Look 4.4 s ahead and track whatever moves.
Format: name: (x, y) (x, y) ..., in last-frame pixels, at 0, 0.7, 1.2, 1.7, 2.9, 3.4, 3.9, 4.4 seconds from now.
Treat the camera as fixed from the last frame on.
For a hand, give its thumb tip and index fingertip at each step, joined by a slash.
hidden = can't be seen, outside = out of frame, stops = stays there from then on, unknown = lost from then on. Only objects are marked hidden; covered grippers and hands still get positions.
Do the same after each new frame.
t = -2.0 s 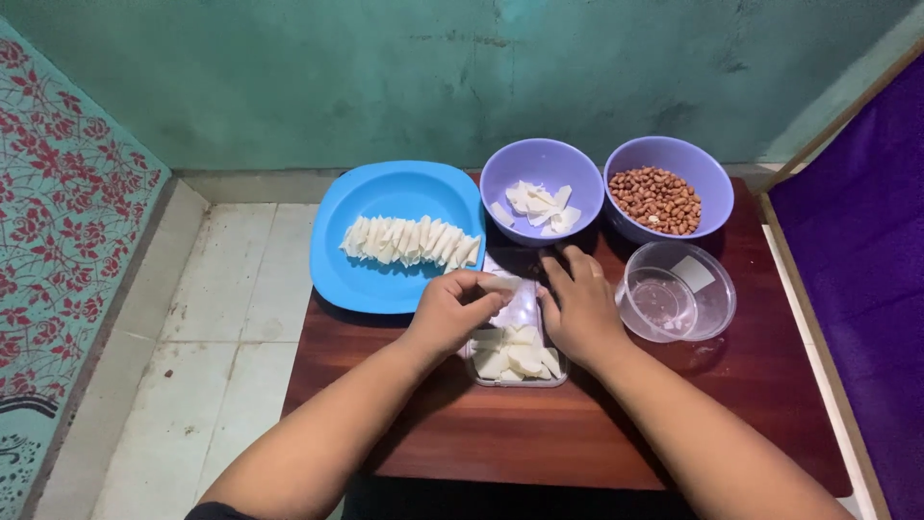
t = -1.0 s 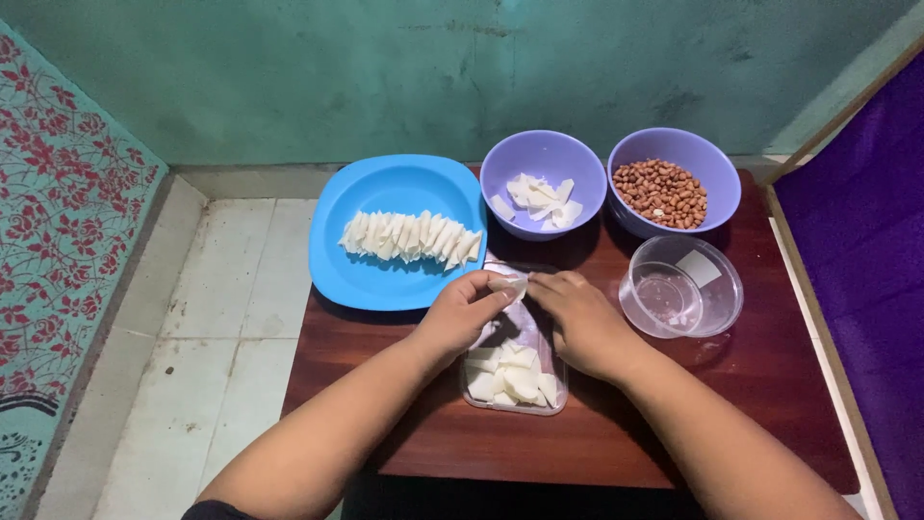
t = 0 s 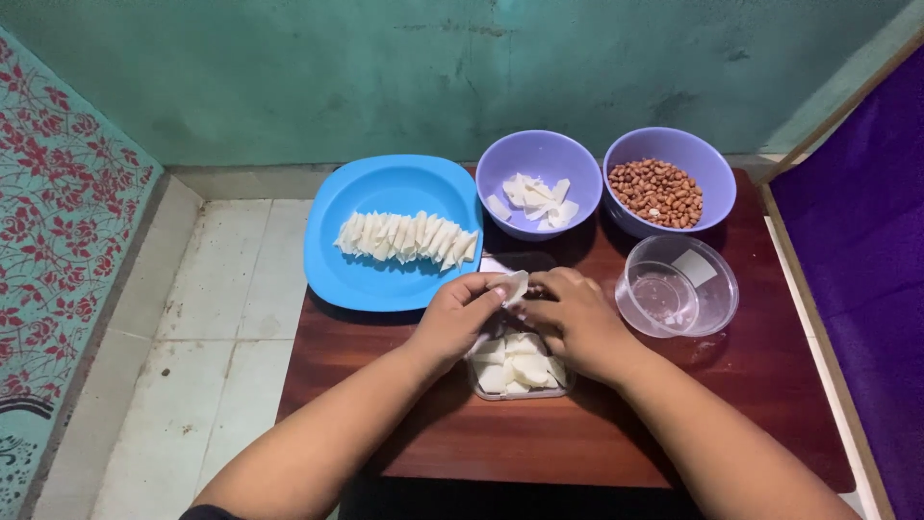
left hand: (502, 294)/(515, 285) (509, 300)/(520, 287) (514, 303)/(522, 288) (508, 292)/(510, 291) (518, 309)/(518, 302) stops
right hand: (537, 327)/(520, 315) (546, 313)/(536, 297) (550, 309)/(547, 298) (549, 298)/(546, 275) (529, 311)/(527, 303) stops

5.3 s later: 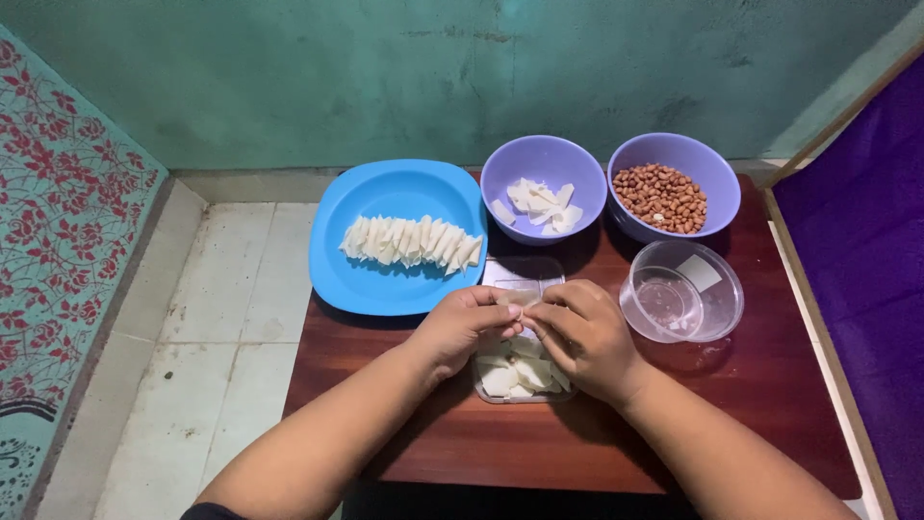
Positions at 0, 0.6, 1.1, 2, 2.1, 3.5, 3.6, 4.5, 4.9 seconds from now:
small white pastry wrapper: (521, 300) (507, 287) (512, 293) (521, 301) (520, 304) (521, 308) stops
left hand: (518, 311)/(519, 305) (504, 295)/(505, 283) (506, 296)/(507, 287) (519, 314)/(521, 300) (521, 314)/(523, 301) (520, 320)/(520, 307) (519, 320)/(519, 307) (517, 317)/(521, 310) (524, 326)/(528, 310)
right hand: (530, 314)/(531, 312) (518, 365)/(518, 361) (527, 343)/(525, 332) (529, 320)/(525, 311) stops

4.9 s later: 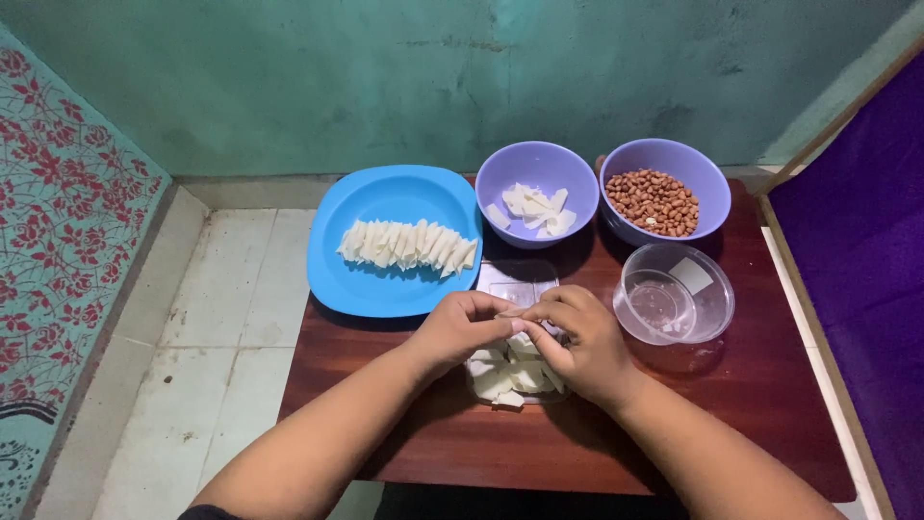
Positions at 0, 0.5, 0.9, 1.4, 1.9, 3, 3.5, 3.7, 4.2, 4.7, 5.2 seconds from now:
small white pastry wrapper: (514, 313) (518, 313) (516, 317) (518, 316) (514, 311) (518, 312) (518, 304) (518, 303) (364, 221) hidden hidden
left hand: (518, 328)/(522, 312) (518, 329)/(521, 320) (505, 319)/(515, 322) (508, 318)/(513, 328) (509, 317)/(511, 303) (513, 320)/(517, 307) (513, 317)/(512, 301) (509, 317)/(509, 300) (358, 235)/(355, 223) (373, 239)/(375, 234) (371, 239)/(371, 241)
right hand: (524, 321)/(523, 317) (525, 321)/(529, 309) (516, 327)/(522, 287) (520, 329)/(519, 315) (521, 319)/(517, 309) (522, 315)/(523, 310) (524, 314)/(528, 315) (523, 316)/(522, 313) (518, 325)/(514, 314) stops

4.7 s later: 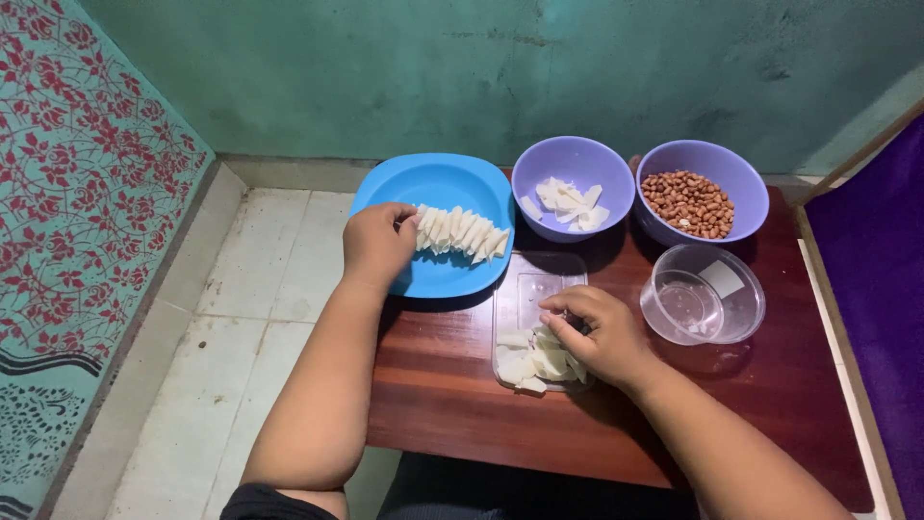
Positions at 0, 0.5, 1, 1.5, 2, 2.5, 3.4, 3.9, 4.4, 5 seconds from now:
small white pastry wrapper: hidden hidden hidden (538, 335) (539, 316) (546, 309) (546, 290) (546, 299) stops
left hand: (410, 221)/(412, 217) (408, 221)/(408, 224) (418, 206)/(420, 205) (528, 341)/(524, 326) (530, 316)/(532, 307) (538, 307)/(535, 298) (533, 289)/(535, 286) (534, 294)/(538, 285) (548, 301)/(549, 296) (545, 301)/(545, 291)
right hand: (549, 318)/(545, 309) (548, 318)/(544, 308) (567, 307)/(556, 292) (568, 329)/(560, 322) (562, 327)/(566, 331) (563, 316)/(553, 307) (581, 309)/(557, 286) (579, 322)/(579, 319) (559, 311)/(562, 303) (562, 307)/(560, 303)

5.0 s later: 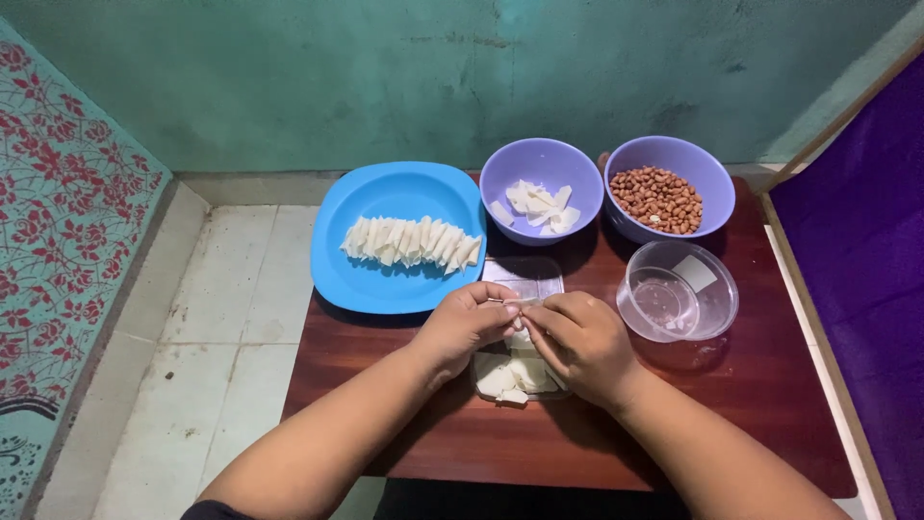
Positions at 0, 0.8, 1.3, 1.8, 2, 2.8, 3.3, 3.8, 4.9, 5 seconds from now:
small white pastry wrapper: (520, 305) (518, 304) (517, 304) (519, 306) (522, 306) (527, 314) (522, 317) (526, 323) (525, 316) (524, 315)
left hand: (515, 309)/(515, 299) (521, 318)/(523, 302) (520, 319)/(526, 309) (522, 313)/(524, 307) (522, 313)/(523, 305) (520, 312)/(519, 305) (519, 320)/(523, 310) (529, 340)/(531, 317) (524, 324)/(521, 311) (519, 322)/(517, 313)

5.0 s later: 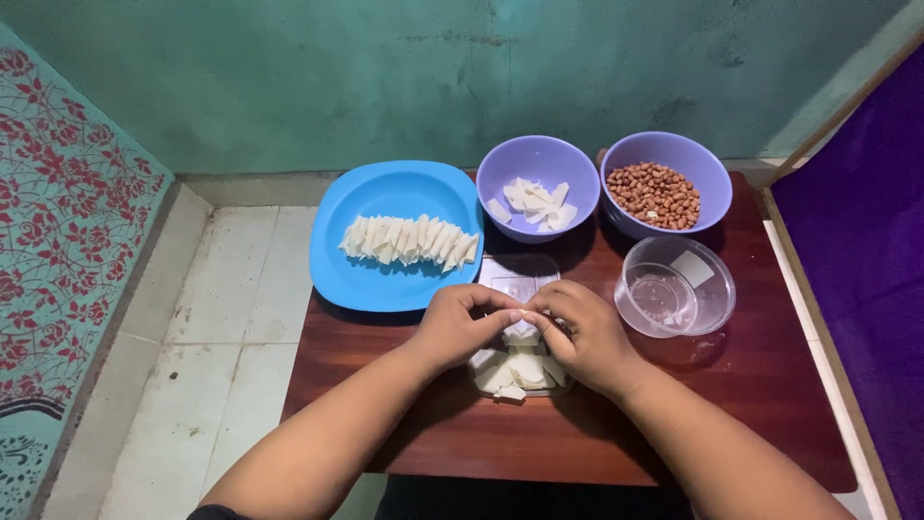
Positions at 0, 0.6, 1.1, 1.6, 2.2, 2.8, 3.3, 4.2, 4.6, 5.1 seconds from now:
small white pastry wrapper: (523, 312) (520, 307) (520, 320) (515, 315) (412, 228) (422, 228) hidden hidden hidden hidden
small white pastry wrapper: hidden hidden hidden hidden hidden hidden hidden (519, 342) (524, 324) (530, 323)
left hand: (517, 319)/(515, 310) (514, 313)/(514, 294) (513, 325)/(513, 314) (508, 318)/(515, 304) (415, 235)/(409, 229) (422, 233)/(417, 229) (495, 296)/(495, 285) (513, 355)/(499, 329) (505, 354)/(501, 332) (518, 350)/(512, 321)
right hand: (528, 313)/(528, 314) (533, 307)/(532, 310) (526, 315)/(527, 317) (521, 313)/(521, 312) (520, 312)/(522, 284) (522, 312)/(522, 284) (541, 320)/(534, 311) (537, 352)/(527, 341) (543, 324)/(532, 318) (546, 325)/(547, 307)

